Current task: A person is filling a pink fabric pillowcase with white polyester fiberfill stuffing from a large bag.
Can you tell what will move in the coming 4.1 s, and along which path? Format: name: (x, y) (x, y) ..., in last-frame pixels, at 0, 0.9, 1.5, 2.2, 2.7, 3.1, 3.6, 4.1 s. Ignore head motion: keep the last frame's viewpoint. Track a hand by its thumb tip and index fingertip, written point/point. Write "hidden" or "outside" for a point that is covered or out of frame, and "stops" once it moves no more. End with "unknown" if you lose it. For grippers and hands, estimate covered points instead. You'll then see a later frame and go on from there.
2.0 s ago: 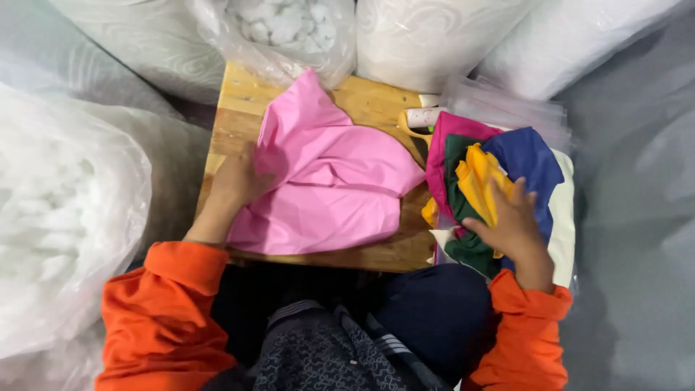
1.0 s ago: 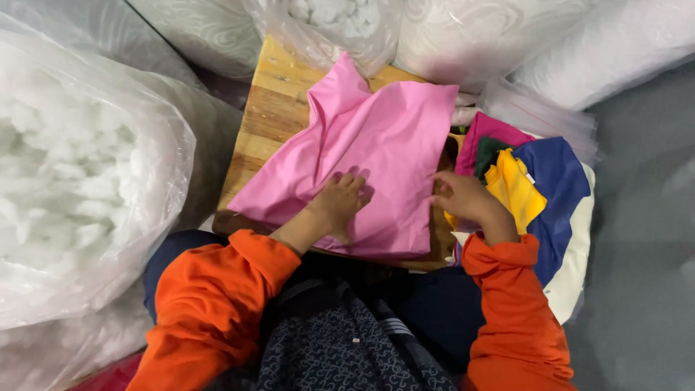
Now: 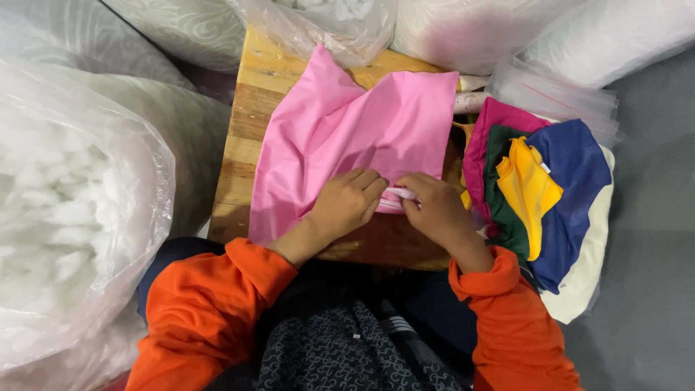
pink fabric pillowcase: (350, 147) (364, 137) (385, 128) (353, 138) (398, 156) (361, 135) (400, 143) (372, 152)
left hand: (379, 192)/(382, 187) (323, 151)/(328, 149) (295, 115)/(301, 113) (267, 81)/(249, 41) (297, 114)/(304, 107) (262, 79)/(298, 77) (314, 125)/(300, 96) (268, 82)/(294, 82)
right hand: (406, 198)/(396, 187) (454, 173)/(449, 167) (501, 155)/(501, 148) (436, 198)/(431, 188) (495, 151)/(486, 134) (453, 162)/(461, 155) (501, 147)/(494, 135) (498, 152)/(459, 149)

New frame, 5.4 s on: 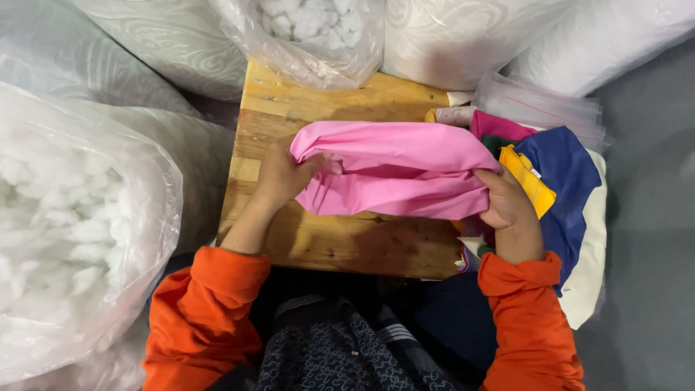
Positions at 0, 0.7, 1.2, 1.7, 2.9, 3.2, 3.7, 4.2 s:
pink fabric pillowcase: (391, 168) (382, 176) (396, 181) (386, 180) (358, 184) (349, 180) (348, 178) (359, 175)
large open plastic bag of fiberfill: (80, 226) (80, 226) (80, 226) (80, 226) (80, 226) (80, 226) (28, 186) (105, 162)
left hand: (323, 160)/(313, 144) (310, 142)/(309, 112) (308, 132)/(298, 108) (327, 183)/(303, 125) (306, 191)/(301, 149) (290, 139)/(187, 91) (191, 138)/(130, 88) (279, 134)/(233, 75)
right hand: (471, 169)/(468, 153) (452, 191)/(445, 169) (478, 166)/(459, 139) (458, 162)/(452, 157) (381, 228)/(391, 178) (384, 211)/(393, 176) (386, 221)/(384, 189) (381, 226)/(376, 199)

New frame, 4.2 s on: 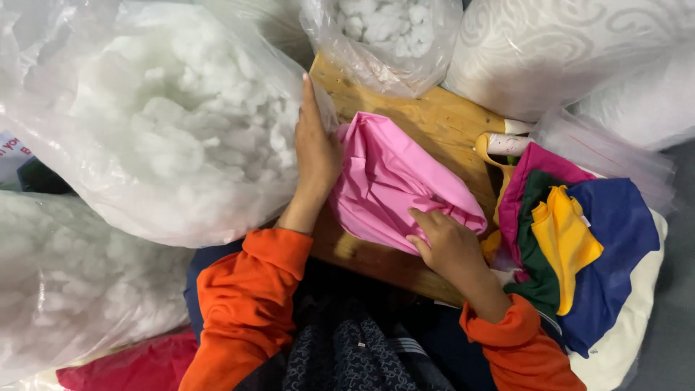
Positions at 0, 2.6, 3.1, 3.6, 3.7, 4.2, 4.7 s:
pink fabric pillowcase: (400, 185) (397, 206) (399, 202) (401, 204) (403, 202) (403, 205) (399, 208)
large open plastic bag of fiberfill: (179, 125) (157, 147) stops
long stuffed plastic bag of fiberfill: (87, 277) hidden (37, 246) (45, 328) (80, 325) stops
right hand: (410, 240)/(412, 212) (401, 232)/(398, 210) (407, 239)/(403, 217) (411, 238)/(406, 214) (411, 239)/(407, 214) (416, 239)/(412, 213) (454, 211)/(446, 193)

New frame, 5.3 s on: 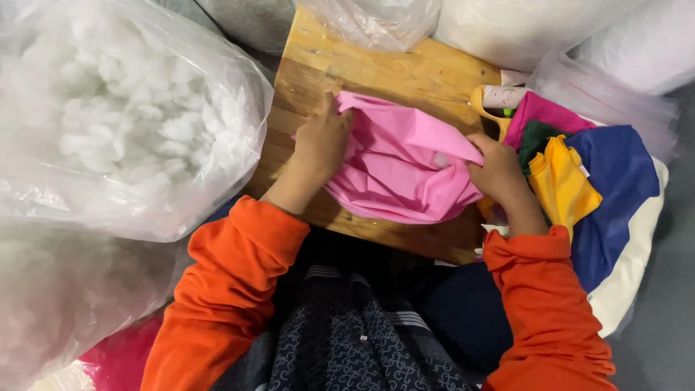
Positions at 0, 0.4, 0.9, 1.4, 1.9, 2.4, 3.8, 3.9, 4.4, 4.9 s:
pink fabric pillowcase: (400, 160) (392, 146) (394, 150) (387, 146) (383, 134) (379, 125) stops
large open plastic bag of fiberfill: (130, 122) (130, 122) (130, 122) (130, 122) (130, 122) (130, 122) (155, 85) (154, 92) (176, 98) (163, 108)
left hand: (339, 133)/(347, 121) (344, 133)/(346, 82) (330, 165)/(345, 102) (325, 123)/(337, 86) (342, 127)/(351, 82) (69, 167)/(31, 184) (69, 190)/(25, 151) (52, 209)/(13, 167) (206, 210)/(212, 216) (235, 265)/(230, 244)
right hand: (465, 162)/(461, 142) (456, 143)/(452, 133) (457, 143)/(473, 127) (411, 203)/(401, 130) (390, 153)/(387, 143) (241, 111)/(231, 94) (286, 72)/(277, 25) (282, 73)/(269, 30) (300, 139)/(301, 147) (364, 145)/(363, 138)

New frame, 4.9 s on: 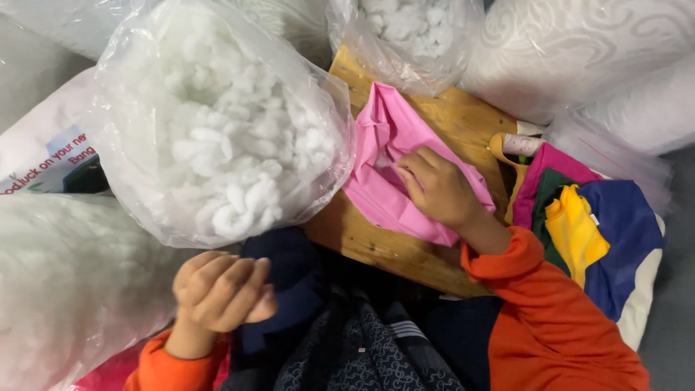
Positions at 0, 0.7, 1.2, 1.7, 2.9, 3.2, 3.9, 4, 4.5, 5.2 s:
pink fabric pillowcase: (407, 165) (419, 175) (414, 163) (420, 149) (409, 169) stops
handful of white fiberfill: hidden hidden hidden (244, 133) (464, 165) (426, 161) (394, 129) (409, 140) (413, 150) (405, 144)
left hand: (277, 284)/(270, 261) (378, 179)/(375, 159) (402, 184)/(402, 162) (394, 181)/(396, 159) (435, 158)/(412, 104) (439, 170)/(423, 141) (399, 140)/(392, 130) (415, 146)/(405, 135) (416, 145)/(408, 137) (406, 141)/(389, 126)
right hand: (397, 175)/(396, 168) (437, 214)/(436, 144) (355, 177)/(341, 141) (286, 160)/(266, 150) (449, 165)/(445, 138) (436, 202)/(433, 149) (451, 194)/(448, 185) (449, 194)/(450, 169) (444, 179)/(440, 173) (430, 185)/(423, 181)

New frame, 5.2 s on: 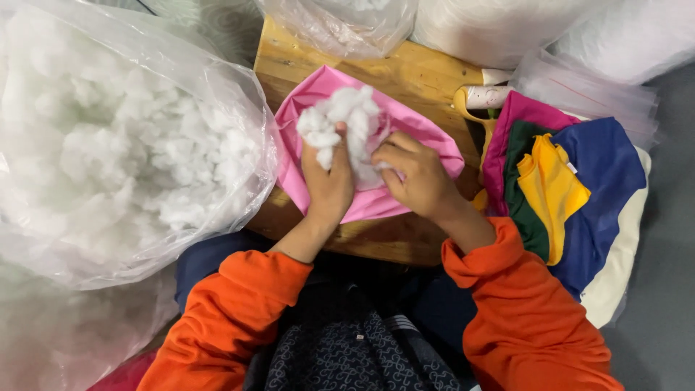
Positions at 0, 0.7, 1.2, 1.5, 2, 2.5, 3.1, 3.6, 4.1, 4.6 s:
handful of white fiberfill: (345, 127) (362, 150) (381, 147) (380, 151) (374, 149) (336, 144) (366, 138) (358, 146) (397, 170) (388, 155)
left hand: (342, 126)/(325, 108) (357, 147)/(348, 130) (386, 144)/(376, 132) (375, 144)/(377, 129) (379, 135)/(376, 124) (325, 123)/(341, 143) (366, 139)/(376, 125) (310, 116)/(325, 119) (404, 181)/(407, 140) (324, 127)/(330, 103)
right hand: (382, 167)/(373, 164) (399, 184)/(397, 181) (406, 166)/(406, 124) (409, 173)/(410, 170) (401, 170)/(401, 133) (417, 165)/(422, 163) (376, 183)/(368, 164) (429, 158)/(419, 152) (404, 170)/(394, 154) (462, 141)/(453, 135)

